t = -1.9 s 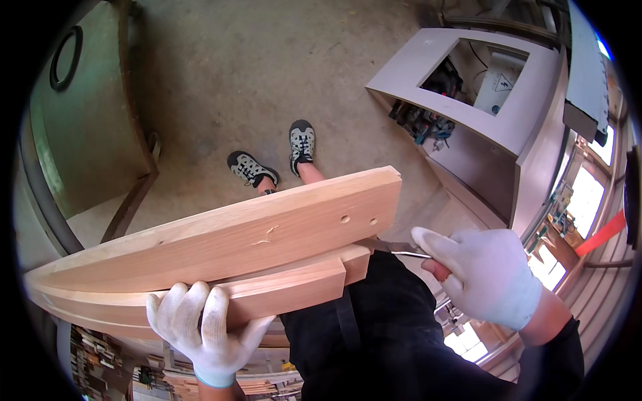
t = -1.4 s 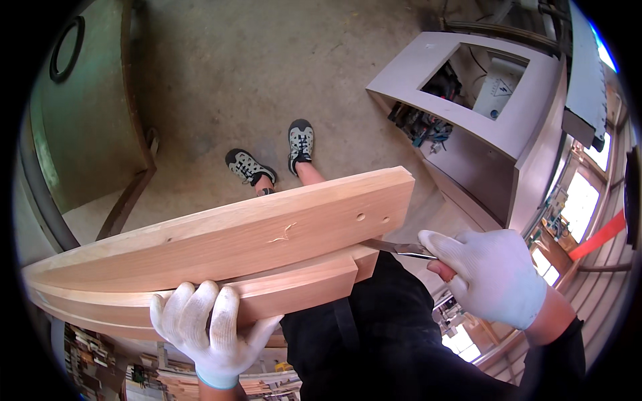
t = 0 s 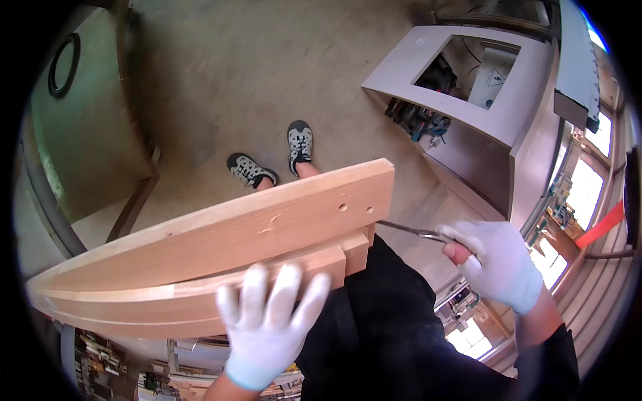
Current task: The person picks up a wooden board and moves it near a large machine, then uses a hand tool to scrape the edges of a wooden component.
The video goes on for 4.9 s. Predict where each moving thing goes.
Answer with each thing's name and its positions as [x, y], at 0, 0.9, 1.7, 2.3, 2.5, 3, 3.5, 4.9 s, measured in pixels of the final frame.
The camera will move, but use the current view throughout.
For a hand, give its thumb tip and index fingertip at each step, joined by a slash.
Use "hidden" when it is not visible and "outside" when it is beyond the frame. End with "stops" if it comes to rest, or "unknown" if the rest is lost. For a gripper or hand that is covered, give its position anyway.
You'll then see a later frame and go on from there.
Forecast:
thin metal scraper knife: [423, 234] [411, 252] [417, 200] [431, 221] [428, 246] [333, 237] [324, 308] [346, 278]
bundle of long wooden boards: [201, 261] [201, 260] [200, 259] [175, 260] [164, 256] [132, 264] [133, 265] [141, 269]
left hand: [306, 302]/[310, 278] [274, 302]/[247, 268] [273, 295]/[236, 270] [190, 312]/[165, 301] [175, 296]/[163, 291] [197, 296]/[194, 289] [199, 304]/[192, 294] [202, 318]/[195, 305]
right hand: [447, 248]/[443, 234] [446, 266]/[446, 236] [433, 211]/[435, 195] [446, 234]/[449, 229] [438, 256]/[440, 253] [347, 246]/[365, 242] [348, 323]/[354, 307] [364, 297]/[352, 267]

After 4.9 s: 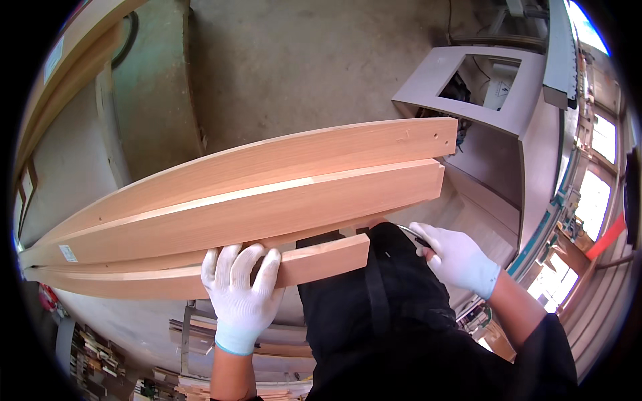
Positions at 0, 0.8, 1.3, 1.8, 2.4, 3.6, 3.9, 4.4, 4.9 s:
thin metal scraper knife: [409, 233] [391, 261] [391, 259] [388, 257] [410, 228] [380, 245] [387, 243] [403, 260] [425, 223]
bundle of long wooden boards: [211, 219] [220, 227] [222, 228] [225, 227] [226, 222] [219, 224] [219, 228] [159, 225] [122, 212]
left hand: [268, 278]/[273, 254] [269, 284]/[272, 263] [268, 284]/[272, 263] [268, 284]/[272, 262] [270, 280]/[275, 259] [265, 279]/[270, 259] [262, 282]/[268, 262] [281, 287]/[283, 263] [279, 226]/[291, 202]
right hand: [425, 248]/[413, 222] [421, 281]/[418, 247] [424, 277]/[419, 247] [421, 273]/[419, 247] [426, 238]/[423, 219] [409, 257]/[406, 233] [410, 249]/[410, 232] [396, 275]/[402, 266] [434, 244]/[433, 239]

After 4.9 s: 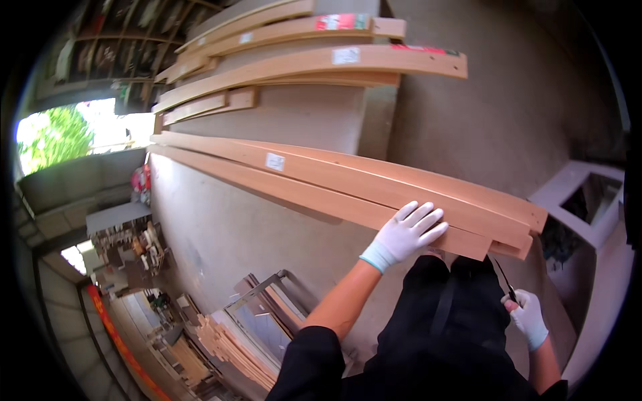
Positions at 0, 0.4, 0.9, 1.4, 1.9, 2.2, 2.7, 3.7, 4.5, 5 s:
thin metal scraper knife: [507, 284] [475, 203] [270, 198] [214, 159] [226, 165] [221, 188] [221, 190] [183, 198] [181, 159] [178, 158]
bundle of long wooden boards: [296, 175] [217, 139] [217, 139] [217, 139] [217, 139] [217, 139] [217, 139] [217, 139] [208, 135] [189, 135]
left hand: [427, 235]/[443, 222] [377, 234]/[360, 210] [293, 289]/[294, 290] [236, 254]/[239, 252] [175, 184]/[178, 180] [173, 139]/[174, 130] [172, 131]/[176, 129] [157, 121]/[161, 119] [179, 131]/[187, 128] [190, 133]/[191, 145]
right hand: [505, 301]/[506, 300] [474, 229]/[472, 230] [267, 206]/[273, 206] [214, 171]/[220, 174] [222, 166]/[224, 168] [219, 182]/[223, 181] [215, 187]/[222, 185] [180, 192]/[186, 190] [177, 154]/[182, 153] [174, 150]/[178, 149]

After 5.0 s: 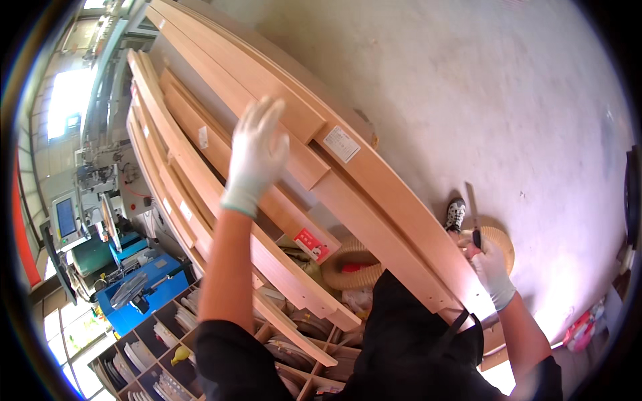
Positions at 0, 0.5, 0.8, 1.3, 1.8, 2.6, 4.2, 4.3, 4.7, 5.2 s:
thin metal scraper knife: [475, 221] [474, 222] [473, 226] [471, 231] [471, 220] [387, 204] [416, 190] [403, 198] [398, 204] [416, 212]
bundle of long wooden boards: [306, 145] [308, 134] [304, 146] [310, 147] [322, 140] [327, 147] [326, 156] stops
left hand: [280, 132]/[281, 97] [320, 88]/[318, 73] [321, 105]/[320, 92] [315, 143]/[329, 100] [313, 106]/[321, 84] [309, 115]/[305, 99] [319, 167]/[320, 111] [322, 171]/[325, 113] [322, 174]/[323, 113] [321, 174]/[320, 113]
right hand: [466, 245]/[460, 237] [470, 242]/[466, 235] [470, 246]/[465, 241] [469, 248]/[466, 241] [474, 234]/[474, 215] [411, 253]/[415, 212] [427, 213]/[425, 194] [417, 223]/[416, 203] [417, 236]/[417, 212] [427, 242]/[426, 220]

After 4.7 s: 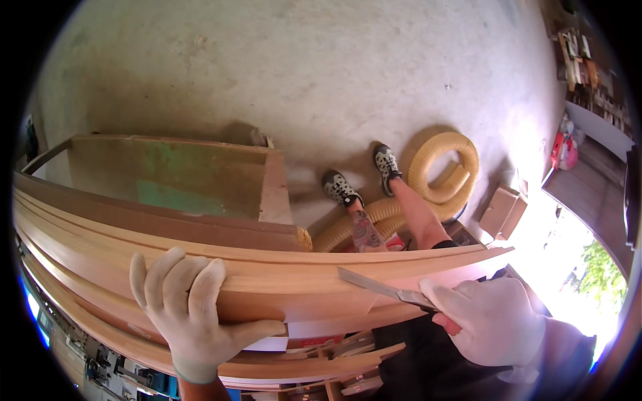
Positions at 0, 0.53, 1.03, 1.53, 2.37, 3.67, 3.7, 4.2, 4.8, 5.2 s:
thin metal scraper knife: [391, 292] [405, 261] [385, 284] [380, 244] [426, 269] [375, 311] [375, 312] [413, 298] [503, 233] [510, 237]
bundle of long wooden boards: [266, 288] [264, 291] [269, 288] [238, 290] [245, 292] [271, 280] [271, 280] [258, 284] [293, 293] [338, 284]
left hand: [284, 321]/[215, 269] [283, 322]/[211, 269] [279, 319]/[207, 269] [270, 312]/[207, 262] [282, 320]/[260, 301] [301, 323]/[262, 307] [300, 322]/[262, 307] [290, 312]/[261, 293] [342, 314]/[323, 295] [343, 289]/[340, 250]
right hand: [437, 320]/[420, 290] [438, 289]/[423, 265] [446, 277]/[431, 254] [403, 284]/[397, 250] [416, 287]/[413, 253] [406, 323]/[385, 300] [406, 322]/[384, 298] [434, 318]/[415, 298] [511, 260]/[495, 240] [515, 250]/[511, 240]

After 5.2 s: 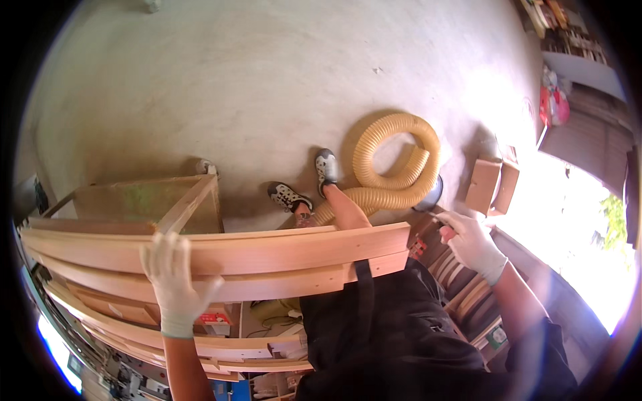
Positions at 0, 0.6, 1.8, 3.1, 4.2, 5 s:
thin metal scraper knife: [433, 214] [410, 242] [382, 237] [399, 242] [317, 221] [349, 214]
bundle of long wooden boards: [191, 263] [231, 266] [209, 266] [196, 280] [192, 279] [194, 271]
left hand: [207, 270]/[179, 236] [243, 282]/[230, 245] [246, 284]/[219, 249] [152, 271]/[136, 241] [150, 273]/[140, 245] [155, 273]/[137, 243]
right hand: [444, 229]/[437, 217] [438, 254]/[436, 233] [392, 253]/[384, 229] [423, 248]/[419, 232] [328, 239]/[333, 252] [369, 229]/[362, 196]

